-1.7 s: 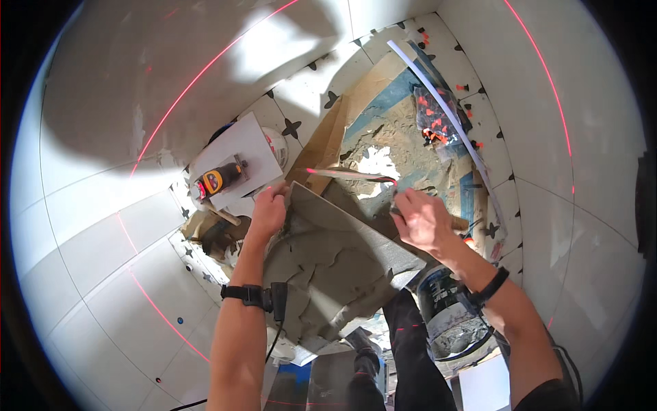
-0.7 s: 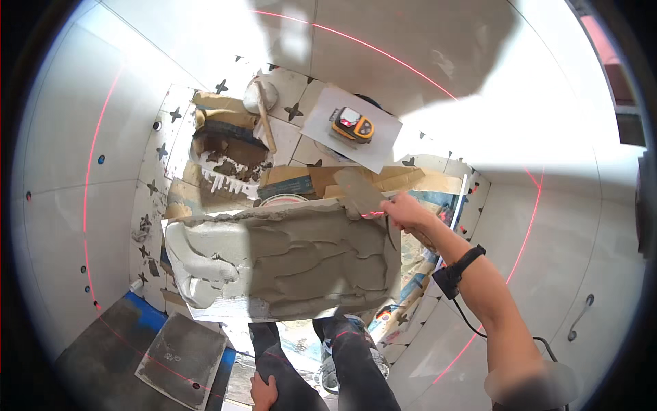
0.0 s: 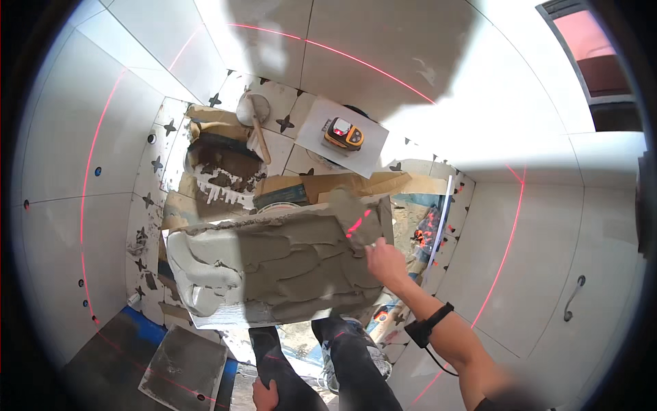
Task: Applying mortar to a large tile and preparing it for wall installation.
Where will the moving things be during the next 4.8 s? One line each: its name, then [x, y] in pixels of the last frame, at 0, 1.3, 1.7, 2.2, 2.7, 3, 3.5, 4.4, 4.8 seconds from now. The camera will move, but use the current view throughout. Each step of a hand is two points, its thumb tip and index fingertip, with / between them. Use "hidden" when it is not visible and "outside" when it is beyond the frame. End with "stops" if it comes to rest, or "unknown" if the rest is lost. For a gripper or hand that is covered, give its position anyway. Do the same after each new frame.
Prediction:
long flat trowel with wooden handle: [359, 224] [334, 198] [274, 241] [346, 211] [257, 207] [195, 239] [315, 178] [280, 209] [310, 219]
left hand: [275, 381]/[258, 376] [268, 370]/[251, 370] [251, 364]/[240, 365] [243, 366]/[234, 367] stops
right hand: [370, 246]/[383, 248] [342, 210]/[354, 214] [290, 262]/[302, 260] [344, 234]/[357, 236] [265, 226]/[276, 224] [209, 258]/[215, 258] [322, 200]/[328, 200] [293, 232]/[297, 233] [330, 229]/[336, 225]

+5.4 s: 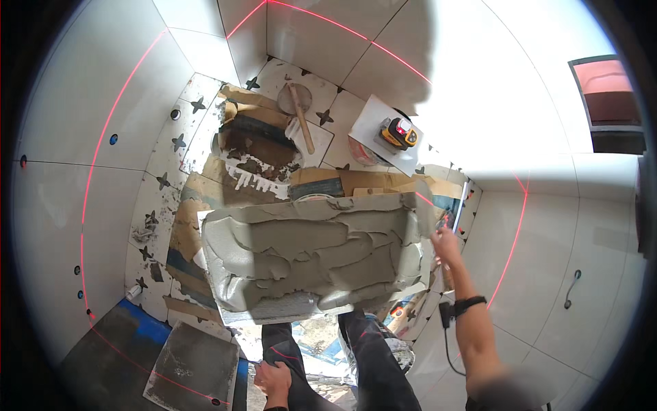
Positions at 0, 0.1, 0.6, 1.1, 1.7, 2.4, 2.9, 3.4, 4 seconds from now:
long flat trowel with wooden handle: [429, 218] [438, 215] [258, 196] [245, 226] [243, 202] [245, 221] [217, 292] [209, 252] [238, 211]
right hand: [439, 235]/[443, 235] [439, 234]/[441, 233] [269, 214]/[278, 213] [260, 237]/[272, 239] [261, 216]/[271, 211] [266, 238]/[271, 230] [236, 299]/[240, 291] [226, 254]/[229, 246] [257, 224]/[263, 214]

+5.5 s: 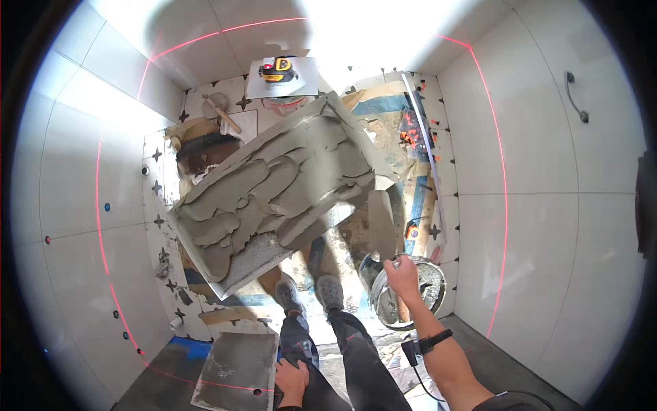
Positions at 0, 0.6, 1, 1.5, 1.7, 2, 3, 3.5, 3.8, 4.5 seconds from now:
long flat trowel with wooden handle: [384, 232] [420, 260] [381, 192] [401, 157] [370, 128] [325, 121] [334, 147] [329, 185] [299, 232] [307, 232]
left hand: [300, 360]/[284, 361] [298, 365]/[273, 363] [282, 364]/[262, 358] [305, 351]/[278, 349] [300, 354]/[272, 350] unknown
right hand: [388, 262]/[397, 262] [424, 290]/[430, 295] [389, 210]/[389, 222] [396, 160]/[394, 170] [369, 140]/[368, 154] [331, 136]/[330, 149] [349, 160]/[357, 163] [343, 206]/[352, 207] [317, 251]/[328, 251] [324, 254]/[329, 255]

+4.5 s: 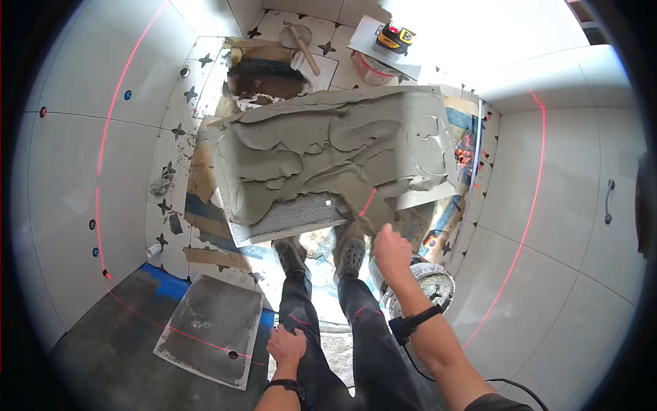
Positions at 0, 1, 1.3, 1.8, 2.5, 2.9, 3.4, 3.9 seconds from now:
long flat trowel with wooden handle: [370, 208] [432, 217] [373, 218] [428, 203] [423, 177] [294, 207] [278, 217] [280, 178]
right hand: [379, 236]/[383, 239] [430, 245]/[434, 248] [377, 245]/[379, 248] [416, 222]/[416, 229] [416, 199]/[417, 205] [323, 230]/[330, 229] [306, 231]/[313, 229] [291, 203]/[305, 205]

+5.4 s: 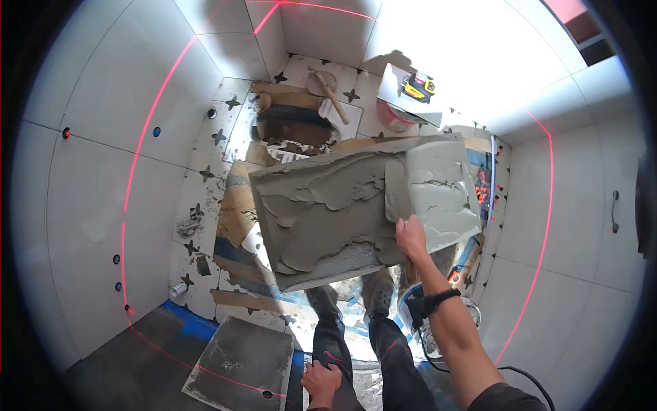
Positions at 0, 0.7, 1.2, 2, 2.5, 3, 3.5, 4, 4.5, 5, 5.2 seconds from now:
long flat trowel with wooden handle: [398, 197] [324, 165] [426, 279] [432, 354] [433, 343] [435, 333] [385, 288] [461, 339] [436, 339] [422, 316] [381, 286]
left hand: [329, 367]/[317, 366] [326, 369]/[316, 370] [321, 373]/[310, 373] [340, 380]/[325, 378] [339, 388]/[325, 385] [340, 391]/[326, 390] [337, 393]/[325, 393] [336, 392]/[323, 392] [335, 392]/[322, 391] [335, 395]/[323, 395] [332, 397]/[321, 397]
right hand: [393, 223]/[402, 226] [334, 181]/[340, 184] [433, 312]/[442, 316] [432, 376]/[435, 377] [430, 365]/[431, 371] [440, 364]/[444, 364] [398, 323]/[407, 319] [452, 362]/[457, 362] [432, 359]/[430, 364] [419, 354]/[425, 352] [388, 319]/[398, 315]

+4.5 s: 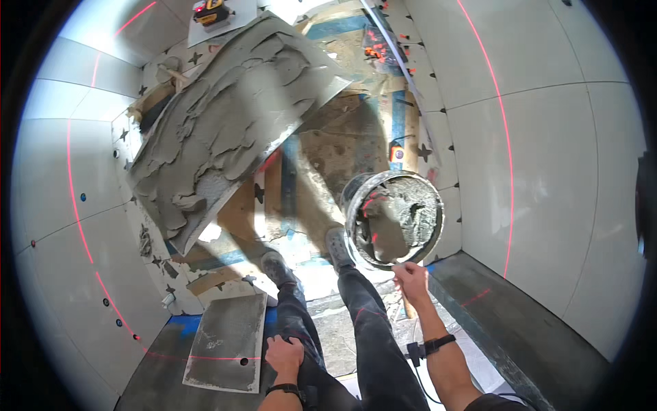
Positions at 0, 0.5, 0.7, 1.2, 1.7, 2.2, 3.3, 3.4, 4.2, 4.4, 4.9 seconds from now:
long flat trowel with wooden handle: [388, 238] [307, 215] [231, 201] [203, 221] [220, 227] [209, 232] [233, 205] [233, 205] [253, 214] [229, 226] [265, 209]
left hand: [290, 339]/[280, 341] [294, 342]/[286, 345] [295, 345]/[289, 348] [297, 346]/[295, 349] [292, 345]/[290, 348] [291, 348]/[289, 351] [287, 349]/[285, 351] [287, 349]/[284, 351] [287, 348]/[283, 351] [288, 351]/[283, 354] [295, 354]/[287, 356]
right hand: [393, 267]/[396, 275] [329, 270]/[340, 264] [261, 235]/[266, 226] [216, 236]/[231, 238] [233, 249]/[247, 242] [228, 246]/[237, 244] [251, 218]/[267, 207] [251, 219]/[268, 209] [271, 243]/[286, 239] [247, 253]/[257, 252] [269, 237]/[278, 241]

